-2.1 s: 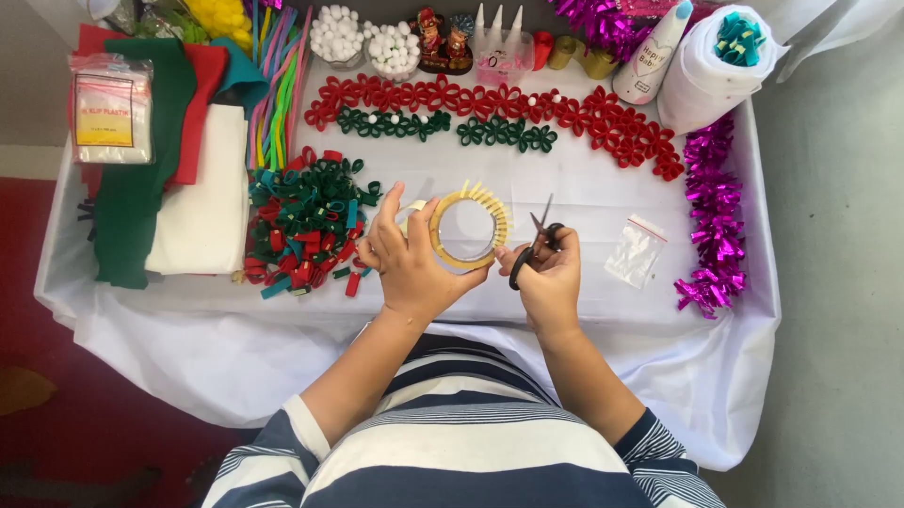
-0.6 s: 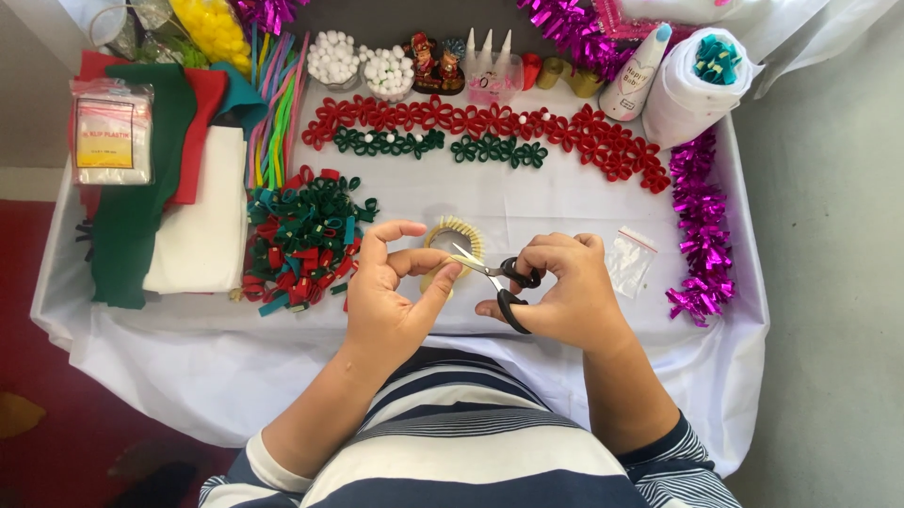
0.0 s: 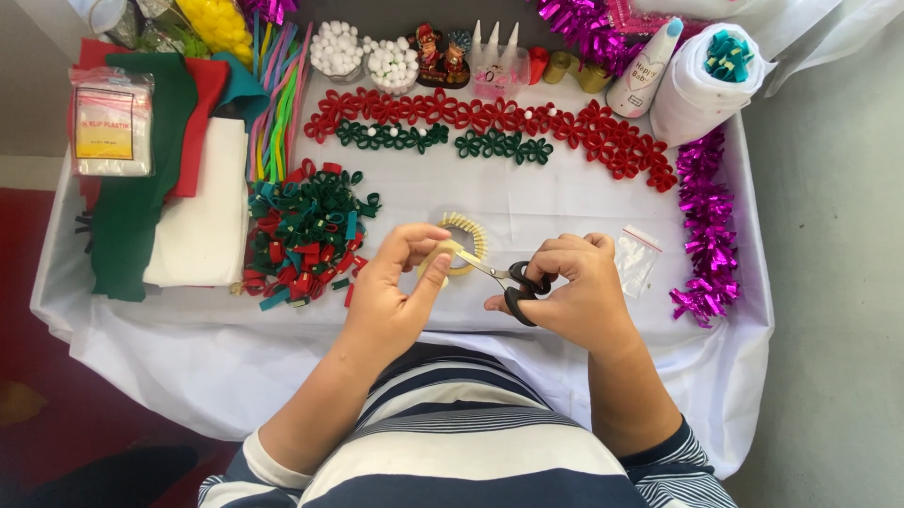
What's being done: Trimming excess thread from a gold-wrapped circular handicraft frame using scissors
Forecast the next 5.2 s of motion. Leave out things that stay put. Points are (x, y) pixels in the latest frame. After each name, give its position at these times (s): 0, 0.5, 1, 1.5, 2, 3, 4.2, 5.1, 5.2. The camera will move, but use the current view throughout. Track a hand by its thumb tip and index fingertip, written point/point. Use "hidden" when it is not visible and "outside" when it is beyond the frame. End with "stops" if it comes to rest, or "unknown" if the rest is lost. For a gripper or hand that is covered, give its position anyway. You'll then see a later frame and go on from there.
black-handled scissors: (504, 281) (507, 307) (536, 267) (519, 258) (541, 249) (551, 248) (506, 277) (501, 293) (501, 292)
strip of yellowish tape: (439, 260) (453, 266) (454, 273) hidden hidden (407, 226) (440, 262) (451, 281) (452, 281)
left hand: (445, 258)/(448, 239) (437, 276)/(464, 272) (458, 275)/(478, 260) (469, 282)/(423, 224) (483, 263)/(433, 212) (495, 271)/(437, 214) (442, 262)/(401, 207) (462, 284)/(435, 240) (463, 283)/(436, 242)
right hand: (491, 296)/(530, 295) (500, 346)/(521, 323) (484, 273)/(536, 250) (486, 270)/(517, 259) (502, 255)/(536, 248) (507, 256)/(545, 245) (480, 307)/(513, 290) (480, 321)/(516, 311) (480, 319)/(516, 311)

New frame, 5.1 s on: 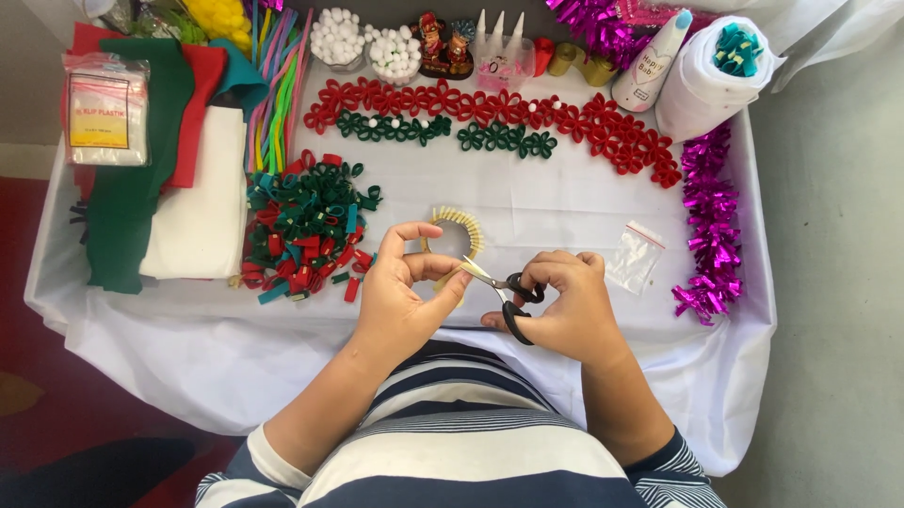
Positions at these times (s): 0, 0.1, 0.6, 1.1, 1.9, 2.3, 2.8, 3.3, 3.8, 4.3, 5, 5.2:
black-handled scissors: (504, 289) (505, 289) (513, 290) (521, 316) (541, 269) (503, 249) (501, 244) (505, 243) (513, 256) (542, 257) (585, 265) (584, 267)
strip of yellowish tape: (455, 277) (456, 277) (453, 285) (465, 306) (439, 264) (402, 215) (408, 227) (401, 230) (465, 275) (479, 286) (495, 289) (493, 288)
left hand: (466, 280)/(438, 235) (466, 279)/(439, 237) (468, 298)/(465, 252) (475, 331)/(483, 292) (466, 301)/(461, 232) (444, 248)/(423, 207) (441, 251)/(417, 214) (423, 240)/(386, 212) (471, 285)/(438, 213) (458, 306)/(462, 230) (471, 308)/(481, 258) (452, 319)/(475, 256)
right hand: (483, 317)/(520, 307) (483, 315)/(520, 307) (496, 306)/(531, 306) (507, 348)/(533, 330) (495, 274)/(537, 252) (472, 261)/(503, 248) (472, 254)/(504, 246) (477, 251)/(512, 244) (467, 286)/(518, 242) (506, 271)/(549, 240) (531, 273)/(590, 247) (526, 282)/(585, 252)

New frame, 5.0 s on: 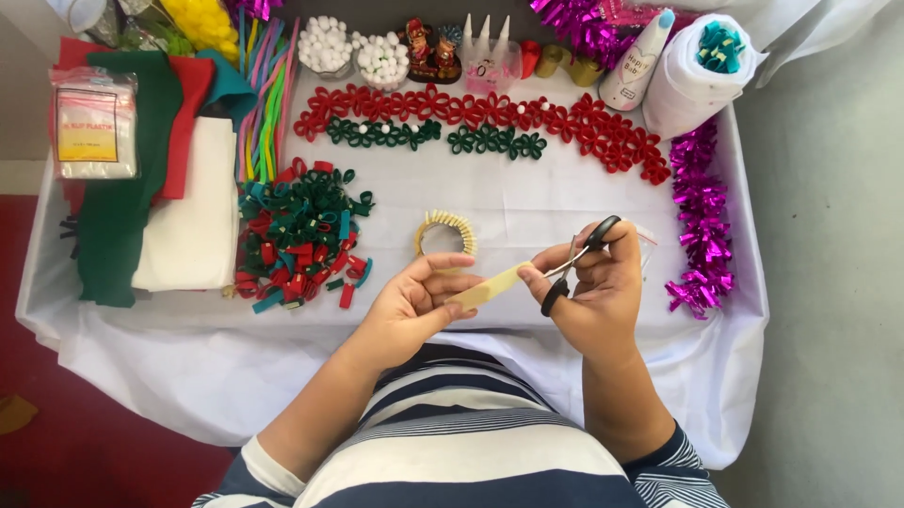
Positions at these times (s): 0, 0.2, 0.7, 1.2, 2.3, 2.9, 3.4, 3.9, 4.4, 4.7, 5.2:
black-handled scissors: (573, 262) (573, 265) (542, 281) (497, 304) (498, 310) (523, 279) (531, 256) (498, 260) (494, 249) stops
strip of yellowish tape: (486, 289) (484, 289) (450, 286) (446, 290) (413, 303) (406, 299) (431, 284) (407, 357) (391, 343) stops
left hand: (463, 309)/(471, 260) (445, 321)/(465, 257) (474, 285)/(469, 278) (466, 291)/(459, 283) (397, 318)/(425, 296) (387, 314)/(414, 292) (440, 295)/(445, 276) (400, 362)/(418, 352) (380, 367)/(395, 340) (368, 362)/(389, 334) (357, 360)/(385, 334)
right hand: (521, 272)/(578, 245) (517, 281)/(573, 250) (486, 304)/(542, 264) (470, 340)/(507, 317) (479, 339)/(523, 334) (477, 296)/(516, 257) (487, 273)/(523, 248) (469, 271)/(499, 259) (464, 260)/(495, 252) stops

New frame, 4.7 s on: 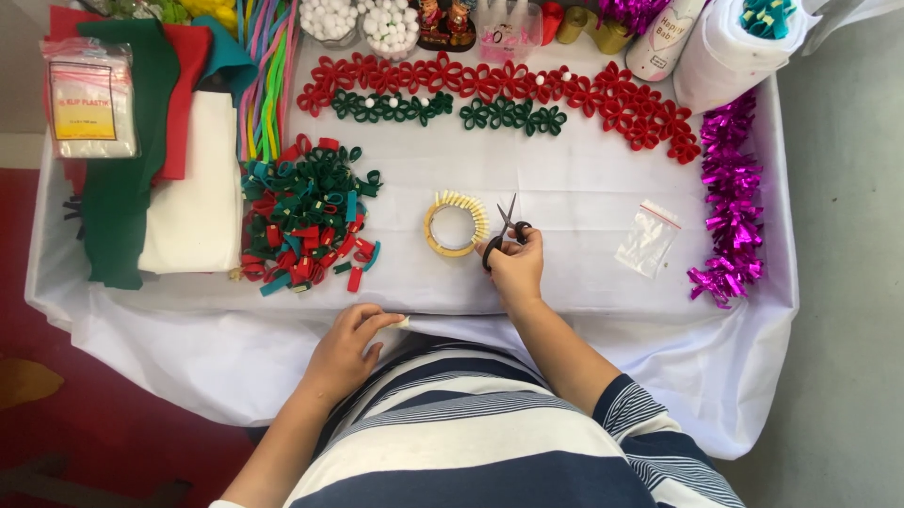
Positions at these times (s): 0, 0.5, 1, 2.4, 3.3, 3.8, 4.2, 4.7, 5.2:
black-handled scissors: (506, 230) (504, 230) (515, 318) (620, 335) (618, 297) (570, 318) (518, 293) (519, 296) (523, 299)
strip of yellowish tape: (400, 323) (396, 322) (344, 349) (315, 321) (485, 269) (491, 278) (450, 278) (448, 289) (421, 281)
left hand: (378, 346)/(399, 318) (366, 344)/(394, 319) (350, 390)/(361, 339) (316, 351)/(322, 304) (427, 283)/(453, 237) (493, 280)/(492, 270) (478, 275)/(467, 259) (480, 285)/(474, 277) (446, 293)/(447, 262)
right hand: (477, 246)/(510, 234) (476, 245)/(506, 234) (515, 347)/(516, 309) (615, 391)/(571, 308) (529, 277)/(607, 261) (494, 302)/(566, 281) (477, 326)/(533, 299) (487, 324)/(540, 315) (497, 321)/(564, 325)

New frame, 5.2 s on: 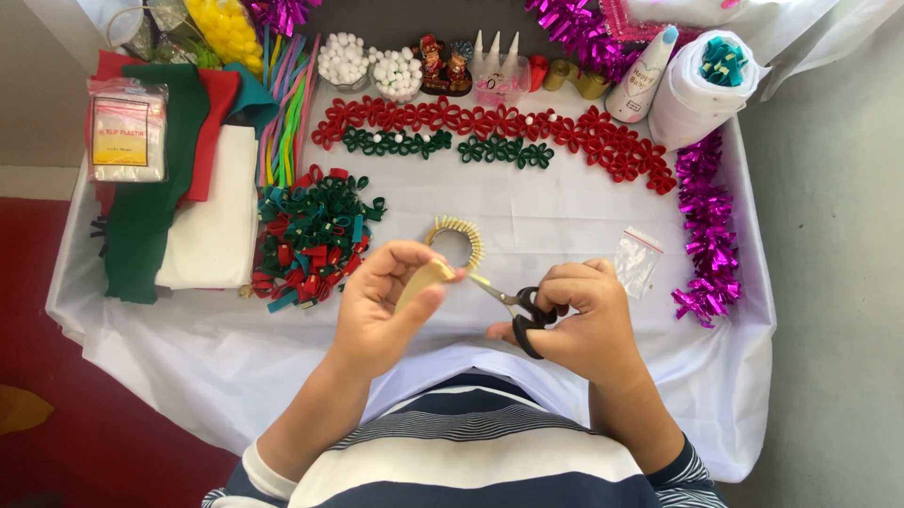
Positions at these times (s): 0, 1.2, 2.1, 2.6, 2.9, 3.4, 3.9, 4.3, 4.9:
black-handled scissors: (514, 303) (538, 271) (499, 256) (500, 251) (499, 249) (513, 256) (494, 291) (494, 297) (502, 297)
strip of yellowish tape: (422, 281) (437, 277) (450, 265) (451, 267) (451, 268) (441, 262) (446, 275) (449, 282) (442, 290)
left hand: (444, 291)/(445, 265) (466, 311)/(451, 260) (460, 287)/(459, 251) (458, 286)/(459, 253) (457, 288)/(458, 253) (458, 280)/(447, 247) (462, 273)/(459, 258) (463, 281)/(452, 250) (458, 286)/(452, 255)
right hand: (490, 323)/(551, 328) (488, 280)/(534, 255) (476, 269)/(502, 254) (479, 264)/(504, 248) (481, 264)/(505, 250) (479, 264)/(509, 253) (470, 319)/(503, 304) (472, 323)/(505, 314) (487, 316)/(523, 316)

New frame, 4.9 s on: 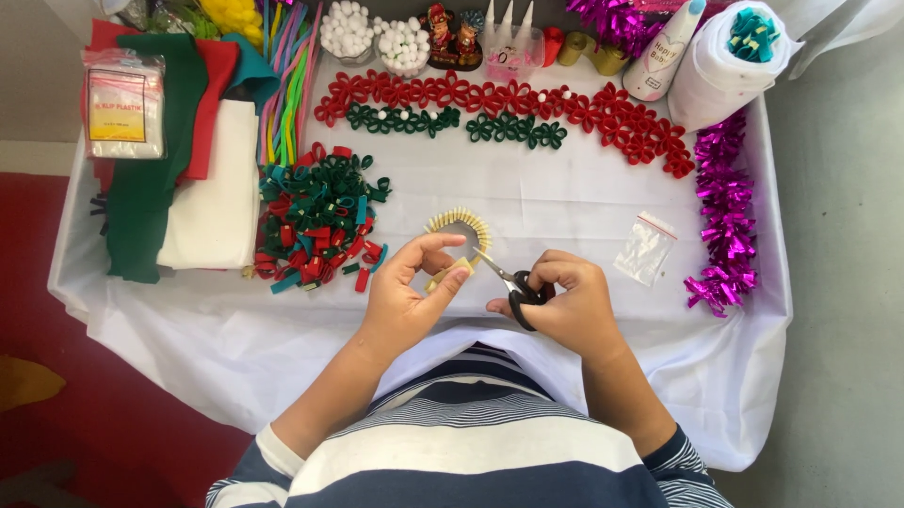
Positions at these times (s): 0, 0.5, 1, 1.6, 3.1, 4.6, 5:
black-handled scissors: (510, 284) (516, 312) (543, 287) (541, 255) (509, 281) (502, 294) (494, 296)
strip of yellowish tape: (448, 275) (458, 290) (454, 277) (457, 270) (448, 255) (450, 275) (444, 272)
left hand: (464, 271)/(458, 239) (471, 306)/(481, 275) (452, 299)/(473, 256) (474, 300)/(474, 241) (438, 278)/(441, 231) (468, 272)/(462, 260) (464, 268)/(458, 259)
right hand: (494, 303)/(531, 303) (495, 341)/(528, 330) (522, 319)/(517, 278) (497, 262)/(538, 239) (478, 295)/(493, 265) (469, 321)/(506, 302) (469, 325)/(508, 316)

